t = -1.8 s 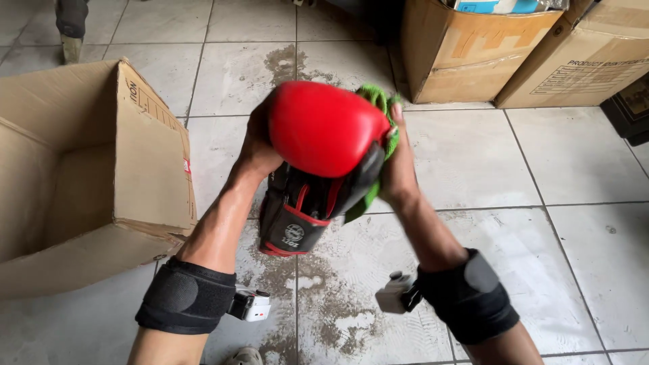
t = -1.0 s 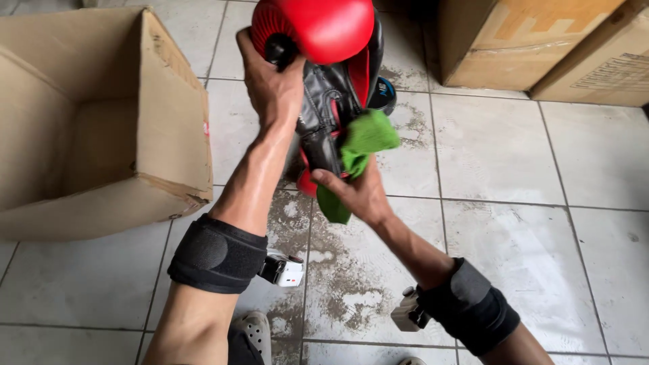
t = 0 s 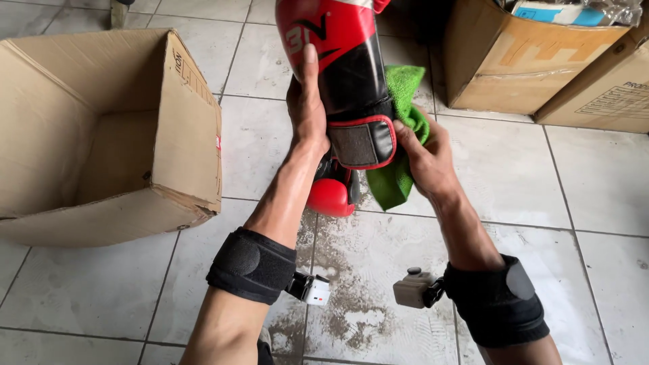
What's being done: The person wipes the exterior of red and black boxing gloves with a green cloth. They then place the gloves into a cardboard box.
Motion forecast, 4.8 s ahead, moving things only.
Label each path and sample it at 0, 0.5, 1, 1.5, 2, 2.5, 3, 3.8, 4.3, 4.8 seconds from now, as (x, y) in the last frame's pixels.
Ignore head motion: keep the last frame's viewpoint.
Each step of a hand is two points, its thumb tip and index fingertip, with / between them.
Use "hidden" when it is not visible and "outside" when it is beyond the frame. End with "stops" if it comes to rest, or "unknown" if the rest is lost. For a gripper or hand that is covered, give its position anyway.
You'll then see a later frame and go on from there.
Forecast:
red and black boxing glove: (343, 71) (421, 75) (390, 82) (415, 113) (297, 55) (347, 57) (398, 99) (363, 129) (369, 142) (368, 66)
green cloth: (401, 132) (497, 70) (446, 64) (493, 60) (350, 122) (388, 183) (425, 187) (409, 162) (471, 115) (381, 105)
left hand: (311, 57)/(321, 59) (411, 93)/(359, 49) (404, 95)/(389, 74) (407, 105)/(381, 85) (227, 25)/(261, 29) (263, 36)/(309, 23) (378, 93)/(341, 101) (337, 106)/(339, 120) (317, 84)/(330, 108) (280, 62)/(302, 57)
right hand: (399, 125)/(392, 107) (484, 88)/(484, 55) (423, 113)/(438, 79) (471, 84)/(475, 55) (365, 150)/(355, 128) (380, 137)/(375, 105) (449, 87)/(412, 107) (412, 110)/(413, 127) (501, 93)/(491, 93) (358, 151)/(371, 119)

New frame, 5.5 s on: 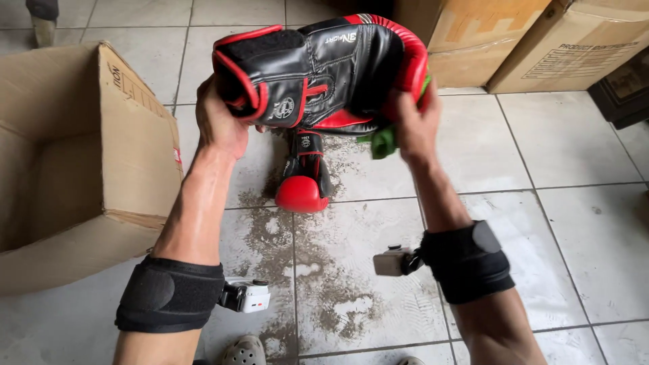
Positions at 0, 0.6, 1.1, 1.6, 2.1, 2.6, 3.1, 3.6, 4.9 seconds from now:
red and black boxing glove: (322, 76) (340, 133) (330, 146) (313, 156) (319, 167) (315, 167) (315, 168) (320, 183) (280, 173)
green cloth: (387, 137) (414, 111) (399, 92) (357, 118) (327, 168) (329, 173) (334, 203) (349, 134) (312, 179)
left hand: (223, 67)/(250, 73) (280, 171)/(286, 145) (320, 144)/(284, 97) (304, 138)/(266, 119) (311, 148)/(295, 127) (311, 144)/(293, 118) (306, 152)/(293, 137) (321, 156)/(306, 134) (295, 151)/(314, 131)
right hand: (399, 88)/(408, 69) (401, 109)/(416, 79) (373, 123)/(395, 86) (350, 142)/(347, 117) (337, 176)/(330, 167) (338, 199)/(333, 178) (347, 195)/(349, 188) (347, 159)/(359, 123) (325, 190)/(318, 172)

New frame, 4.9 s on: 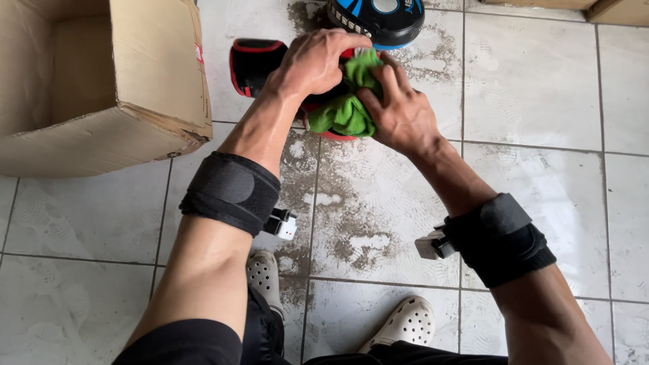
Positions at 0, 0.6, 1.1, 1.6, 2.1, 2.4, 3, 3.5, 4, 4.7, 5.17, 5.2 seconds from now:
red and black boxing glove: (314, 86) (339, 60) (370, 46) (398, 41) (373, 42) (356, 68) (373, 81) (373, 104) (346, 32) outside outside outside
green cloth: (350, 99) (398, 89) (430, 88) (458, 58) (449, 30) (418, 17) (456, 60) (465, 10) (405, 59) (417, 34) (460, 9) (482, 9)
left hand: (336, 59)/(363, 36) (343, 42)/(376, 10) (359, 25)/outside (362, 7)/outside outside (365, 43)/outside (377, 92)/(388, 50) (423, 28)/(391, 45) outside outside outside outside
right hand: (363, 115)/(360, 91) (414, 49)/(373, 45) (455, 45)/(427, 42) (450, 30)/(426, 28) (418, 35)/outside (391, 36)/(420, 4) outside/(473, 4) outside/(462, 1) (397, 74)/(383, 43) (372, 70)/(387, 45) (442, 23)/(442, 7) (465, 17)/(461, 6)

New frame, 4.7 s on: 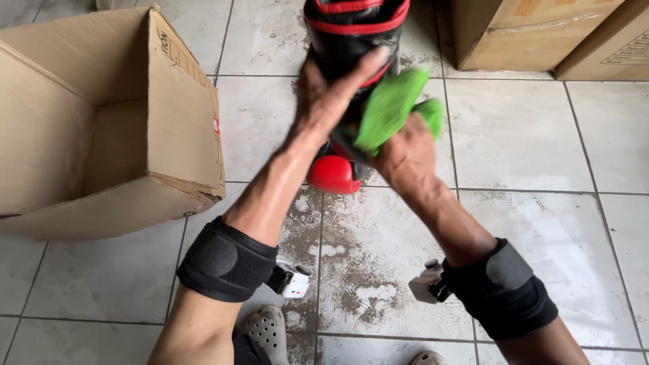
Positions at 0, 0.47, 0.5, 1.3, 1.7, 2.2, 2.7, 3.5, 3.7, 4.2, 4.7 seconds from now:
red and black boxing glove: (353, 61) (328, 83) (325, 83) (337, 85) (353, 76) (336, 73) (346, 89) (328, 95) (323, 99) (328, 103) (353, 116)
green cloth: (393, 109) (424, 91) (442, 90) (394, 112) (417, 183) (419, 122) (428, 31) (360, 133) (443, 91) (392, 133) (391, 114)
left hand: (375, 58)/(361, 35) (298, 51)/(299, 32) (293, 50)/(296, 32) (324, 52)/(319, 47) (313, 46)/(315, 13) (271, 29)/outside (323, 45)/(324, 47) (310, 58)/(312, 69) (302, 55)/(303, 71) (302, 45)/(317, 54) (330, 55)/(321, 58)
right hand: (360, 138)/(370, 119) (411, 102)/(410, 90) (429, 96)/(425, 88) (401, 128)/(399, 105) (448, 91)/(398, 100) (412, 122)/(403, 104) (401, 85)/(405, 59) (342, 176)/(344, 133) (441, 87)/(433, 87) (386, 140)/(388, 128) (384, 130)/(380, 96)

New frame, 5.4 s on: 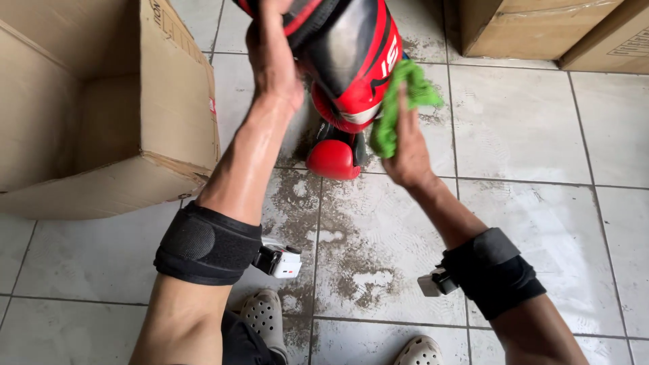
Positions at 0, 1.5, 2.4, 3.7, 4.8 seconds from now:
red and black boxing glove: (340, 51) (335, 78) (351, 38) (365, 49) (397, 99)
green cloth: (401, 101) (429, 100) (387, 77) (445, 63) (489, 43)
left hand: outside (241, 9)/outside (338, 3)/(362, 18) (344, 32)/(323, 1) (394, 99)/(380, 76)
right hand: (373, 130)/(398, 86) (419, 77)/(409, 41) (362, 115)/(389, 59) (440, 57)/(445, 28) (476, 39)/(489, 17)

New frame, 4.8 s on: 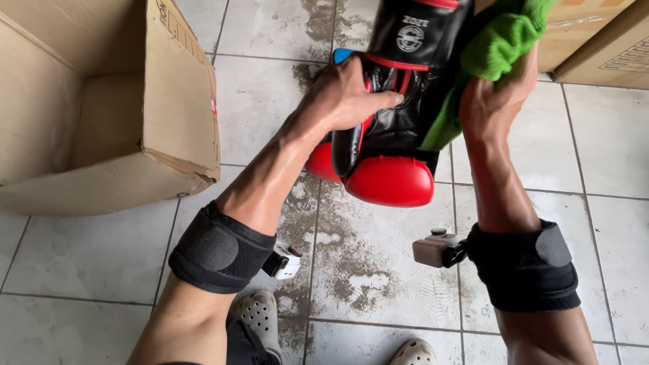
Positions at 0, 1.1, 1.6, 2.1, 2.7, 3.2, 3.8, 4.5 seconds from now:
red and black boxing glove: (401, 101) (353, 77) (340, 6) (328, 50) (334, 97) (379, 81) (381, 101) (379, 125)
green cloth: (492, 51) (401, 126) (407, 104) (381, 109) (375, 133) (405, 132) (416, 146) (434, 135)
left hand: (398, 102)/(385, 79) (344, 44)/(312, 19) outside (330, 38)/(313, 37) (287, 42)/(265, 42) (300, 61)/(283, 57) (301, 68)/(283, 62) (277, 70)/(266, 78)
right hand: (480, 46)/(493, 26) (393, 113)/(376, 98) (407, 95)/(395, 85) (375, 121)/(377, 68) (371, 114)/(369, 107) (404, 115)/(405, 104) (421, 134)/(420, 123) (433, 120)/(434, 114)

